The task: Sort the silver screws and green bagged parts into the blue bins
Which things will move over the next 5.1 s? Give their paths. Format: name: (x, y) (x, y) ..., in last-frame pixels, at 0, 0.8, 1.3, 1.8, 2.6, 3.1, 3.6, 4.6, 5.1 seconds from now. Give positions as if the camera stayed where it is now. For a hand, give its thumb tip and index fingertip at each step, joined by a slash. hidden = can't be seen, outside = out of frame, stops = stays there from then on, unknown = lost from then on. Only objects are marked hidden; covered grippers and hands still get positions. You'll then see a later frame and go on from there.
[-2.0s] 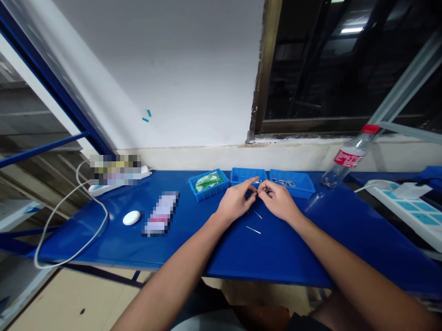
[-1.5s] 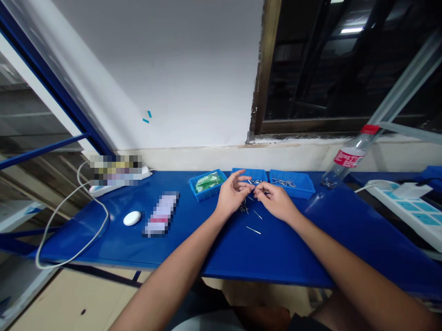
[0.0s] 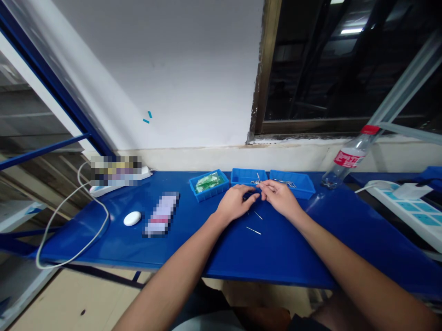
small silver screw: (259, 179) (280, 171) hidden hidden hidden hidden hidden hidden hidden
small silver screw: hidden hidden hidden hidden (253, 187) (255, 185) (251, 190) (252, 188) (264, 180)
left hand: (260, 197)/(260, 191) (254, 203)/(258, 203) (263, 217)/(260, 208) (257, 203)/(259, 205) (256, 188)/(256, 190) (255, 186)/(257, 188) (251, 193)/(250, 177) (252, 187)/(247, 175) (258, 202)/(260, 200)
right hand: (259, 185)/(258, 189) (276, 174)/(274, 177) (274, 176)/(272, 180) (271, 176)/(268, 180) (254, 192)/(257, 188) (257, 193)/(257, 187) (255, 193)/(253, 192) (254, 193)/(252, 195) (261, 184)/(262, 188)

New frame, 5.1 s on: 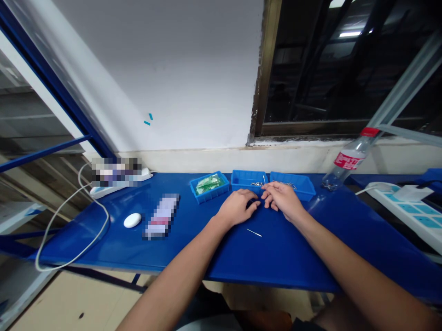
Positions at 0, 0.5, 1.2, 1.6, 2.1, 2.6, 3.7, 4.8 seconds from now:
left hand: (259, 204)/(261, 201) (250, 204)/(258, 203) (253, 191)/(253, 187) (257, 190)/(254, 186) (254, 196)/(251, 180) (253, 201)/(256, 183) (258, 192)/(259, 191) (250, 188)/(250, 193)
right hand: (262, 186)/(262, 189) (277, 177)/(276, 184) (255, 196)/(257, 195) (257, 199)/(257, 191) (256, 197)/(253, 194) (256, 197)/(255, 197) (255, 194)/(257, 195) (274, 177)/(271, 187)

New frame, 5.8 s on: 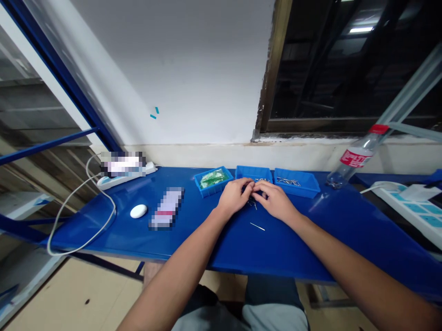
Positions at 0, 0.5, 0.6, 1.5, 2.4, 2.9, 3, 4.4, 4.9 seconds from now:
small silver screw: (253, 188) (256, 185) (256, 187) (256, 184) (256, 188) (256, 187) (256, 187) (269, 179) hidden
left hand: (254, 185)/(257, 184) (257, 187)/(259, 183) (255, 188)/(257, 183) (258, 184)/(256, 186) (251, 192)/(255, 182) (257, 189)/(257, 189) (256, 189)/(257, 188) (254, 192)/(256, 193) (255, 192)/(257, 193)
right hand: (254, 194)/(251, 194) (258, 187)/(259, 186) (258, 188)/(258, 188) (260, 188)/(257, 183) (255, 191)/(258, 189) (259, 190)/(257, 188) (259, 190)/(257, 188) (270, 181)/(267, 179) (266, 185)/(263, 182)

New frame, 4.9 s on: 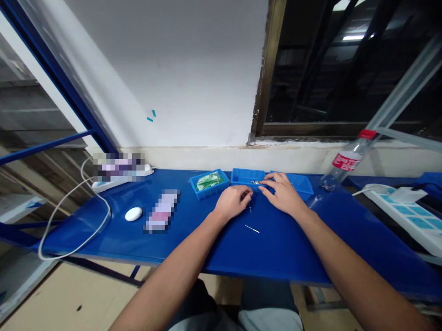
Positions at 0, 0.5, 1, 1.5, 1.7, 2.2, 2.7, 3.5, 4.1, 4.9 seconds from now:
small silver screw: hidden hidden hidden (247, 191) (249, 187) (251, 186) (249, 186) (252, 187) (255, 187) (254, 193)
left hand: (250, 195)/(252, 195) (243, 190)/(245, 190) (242, 191)/(244, 192) (242, 190)/(246, 191) (245, 189)/(248, 187) (251, 187)/(254, 189) (250, 182)/(249, 183) (252, 192)/(252, 186) (256, 188)/(257, 186) (253, 198)/(254, 177)
right hand: (261, 188)/(258, 184) (250, 202)/(244, 201) (249, 204)/(244, 208) (253, 196)/(243, 196) (255, 191)/(249, 189) (254, 189)/(254, 187) (255, 189)/(252, 187) (255, 195)/(254, 192) (257, 191)/(254, 190) (257, 193)/(257, 196)

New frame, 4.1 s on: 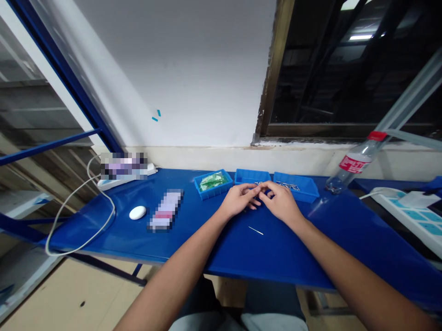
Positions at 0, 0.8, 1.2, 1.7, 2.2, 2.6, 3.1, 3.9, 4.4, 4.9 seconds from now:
small silver screw: (259, 188) (257, 194) (256, 187) (270, 177) hidden hidden hidden hidden hidden hidden
left hand: (260, 189)/(261, 187) (256, 199)/(257, 178) (254, 189)/(249, 172) (247, 187)/(249, 179) (245, 181)/(246, 178) (246, 183)/(249, 181) (249, 187)/(252, 185) (255, 196)/(259, 191) stops
right hand: (261, 193)/(257, 191) (261, 195)/(261, 197) (262, 191)/(258, 196) (267, 180)/(263, 184) (255, 196)/(251, 193) (253, 199)/(248, 200) (257, 195)/(254, 194) (256, 190)/(258, 190) (256, 194)/(258, 189) (258, 194)/(255, 192)

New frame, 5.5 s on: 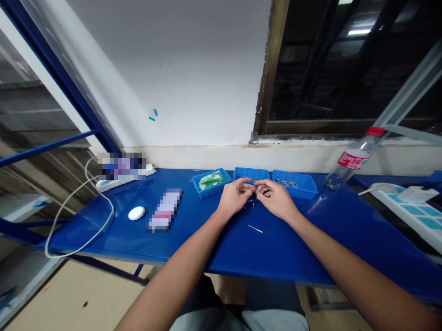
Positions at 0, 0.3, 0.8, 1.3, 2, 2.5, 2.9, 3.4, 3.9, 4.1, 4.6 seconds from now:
small silver screw: hidden hidden hidden hidden hidden hidden hidden hidden (263, 180) (258, 182) (255, 186)
left hand: (252, 192)/(254, 182) (256, 189)/(255, 193) (250, 195)/(254, 190) (255, 188)/(255, 192) (251, 196)/(255, 189) (250, 192)/(253, 182) (262, 201)/(262, 196) (254, 203)/(262, 201) (250, 201)/(260, 200) (251, 196)/(259, 190) (251, 190)/(255, 183)
right hand: (258, 192)/(254, 186) (258, 192)/(255, 187) (255, 191)/(256, 190) (258, 191)/(254, 186) (256, 191)/(256, 188) (258, 192)/(255, 186) (266, 184)/(262, 181) (270, 182)/(266, 180) (266, 185)/(261, 181) (264, 184)/(258, 180) (261, 191)/(255, 185)

